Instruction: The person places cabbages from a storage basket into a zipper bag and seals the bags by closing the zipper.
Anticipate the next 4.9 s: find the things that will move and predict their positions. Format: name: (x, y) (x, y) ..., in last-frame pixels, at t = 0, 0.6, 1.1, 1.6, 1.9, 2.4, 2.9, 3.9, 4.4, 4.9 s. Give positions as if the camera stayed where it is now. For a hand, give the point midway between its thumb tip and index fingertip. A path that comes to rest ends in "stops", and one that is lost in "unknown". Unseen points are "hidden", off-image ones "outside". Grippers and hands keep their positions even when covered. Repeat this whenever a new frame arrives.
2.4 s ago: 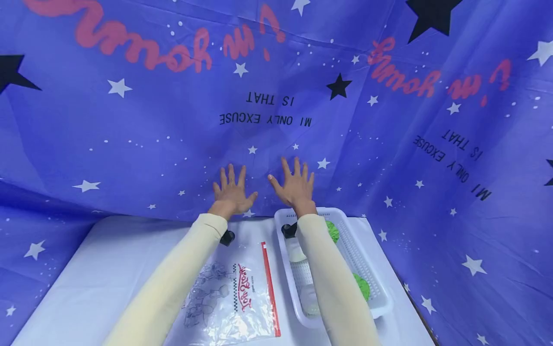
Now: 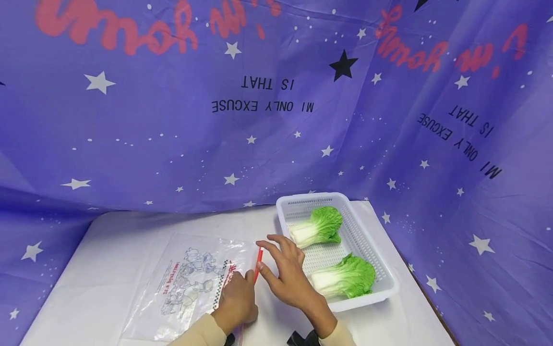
clear zipper bag with red seal: (195, 288) (192, 285) (198, 285) (208, 282) (210, 283) (209, 276) (219, 276) (240, 258) (232, 273) (229, 274)
left hand: (246, 297) (241, 285) (236, 273) (248, 286) (230, 272) (232, 277) (228, 272) (230, 273) (238, 257) (228, 243)
right hand: (255, 255) (256, 269) (245, 285) (252, 273) (260, 286) (231, 294) (231, 291) (238, 285) (232, 304) (225, 332)

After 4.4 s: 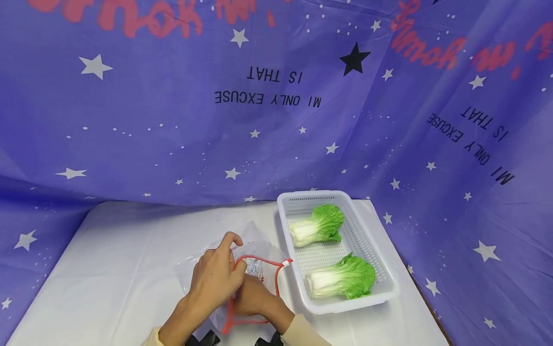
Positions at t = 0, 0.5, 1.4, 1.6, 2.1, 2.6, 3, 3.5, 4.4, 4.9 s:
clear zipper bag with red seal: (232, 272) (228, 274) (218, 274) (218, 275) (215, 274) (210, 276) (208, 276) (208, 278) (212, 280) (197, 271)
green and white cabbage: (343, 279) (343, 279) (343, 279) (343, 279) (340, 278) (337, 273) (329, 261) (299, 286) (280, 298) (259, 287)
left hand: (238, 256) (228, 241) (235, 238) (237, 240) (238, 238) (235, 242) (236, 243) (239, 248) (252, 262) (253, 271)
right hand: (230, 301) (223, 331) (300, 255) (321, 266) (335, 283) (329, 273) (323, 258) (293, 283) (264, 288) (249, 274)

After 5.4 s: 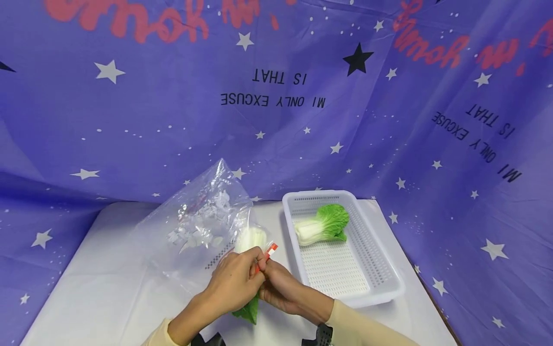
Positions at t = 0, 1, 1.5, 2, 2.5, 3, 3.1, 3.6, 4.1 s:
clear zipper bag with red seal: (206, 235) (255, 263) (250, 261) (248, 257) (262, 253) (256, 263) (256, 263) (263, 267) (265, 266)
green and white cabbage: (249, 269) (254, 254) (250, 250) (249, 244) (251, 241) (254, 249) (251, 250) (255, 252) (257, 251)
left hand: (260, 274) (219, 227) (214, 211) (210, 208) (212, 203) (220, 225) (221, 226) (231, 227) (239, 228)
right hand: (248, 265) (283, 241) unknown

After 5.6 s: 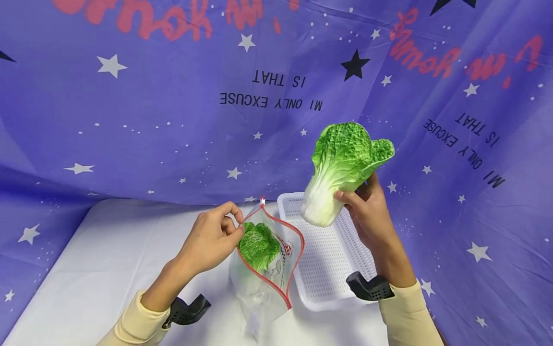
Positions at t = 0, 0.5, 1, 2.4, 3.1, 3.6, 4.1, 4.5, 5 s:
clear zipper bag with red seal: (263, 267) (261, 271) (262, 272) (260, 273) (260, 268) (269, 257) (266, 261) (253, 264) (255, 264)
green and white cabbage: (257, 253) (252, 251) (249, 258) (250, 247) (255, 247) (255, 237) (261, 236) (270, 240) (268, 239)
green and white cabbage: (342, 171) (289, 202) (268, 232) (272, 267) (264, 261) (276, 246) (272, 256) (260, 261) (256, 261)
left hand: (241, 228) (240, 227) (236, 227) (233, 229) (229, 217) (228, 213) (236, 215) (226, 216) (198, 228)
right hand: (343, 178) (294, 214) (278, 242) (288, 266) unknown

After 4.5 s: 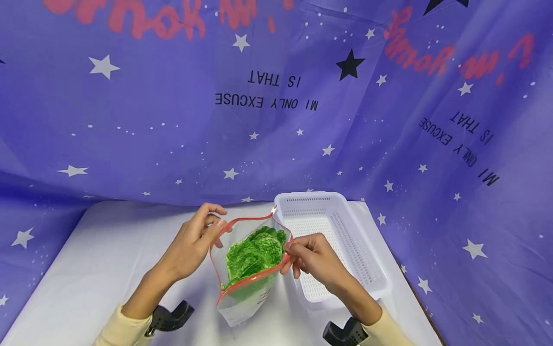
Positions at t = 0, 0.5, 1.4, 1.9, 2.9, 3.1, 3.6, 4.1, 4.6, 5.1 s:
clear zipper bag with red seal: (250, 264) (251, 265) (271, 276) (273, 267) (253, 265) (251, 262) (246, 263) stops
green and white cabbage: (266, 240) (264, 240) (256, 246) (251, 248) (226, 270) stops
green and white cabbage: (252, 262) (251, 262) (271, 281) (278, 268) (266, 264) (265, 260) (259, 262) (260, 266) stops
left hand: (222, 217) (194, 229) (260, 216) (250, 217) (203, 228) (203, 230) (204, 232) (208, 232) stops
right hand: (284, 257) (286, 250) (293, 240) (308, 248) (315, 244) (309, 235) (240, 233) (212, 228) stops

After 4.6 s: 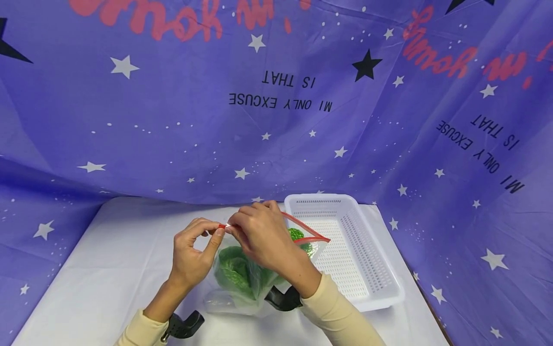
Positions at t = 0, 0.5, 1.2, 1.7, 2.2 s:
clear zipper bag with red seal: (257, 268) (257, 269) (258, 269) (246, 266) (240, 263)
green and white cabbage: (235, 273) (234, 273) (233, 271) (222, 267) (216, 264)
green and white cabbage: (272, 269) (272, 270) (271, 267) (264, 263) (257, 259)
left hand: (221, 231) (219, 229) (211, 224) (190, 222) (181, 218)
right hand: (226, 229) (226, 228) (249, 230) (282, 231) (301, 230)

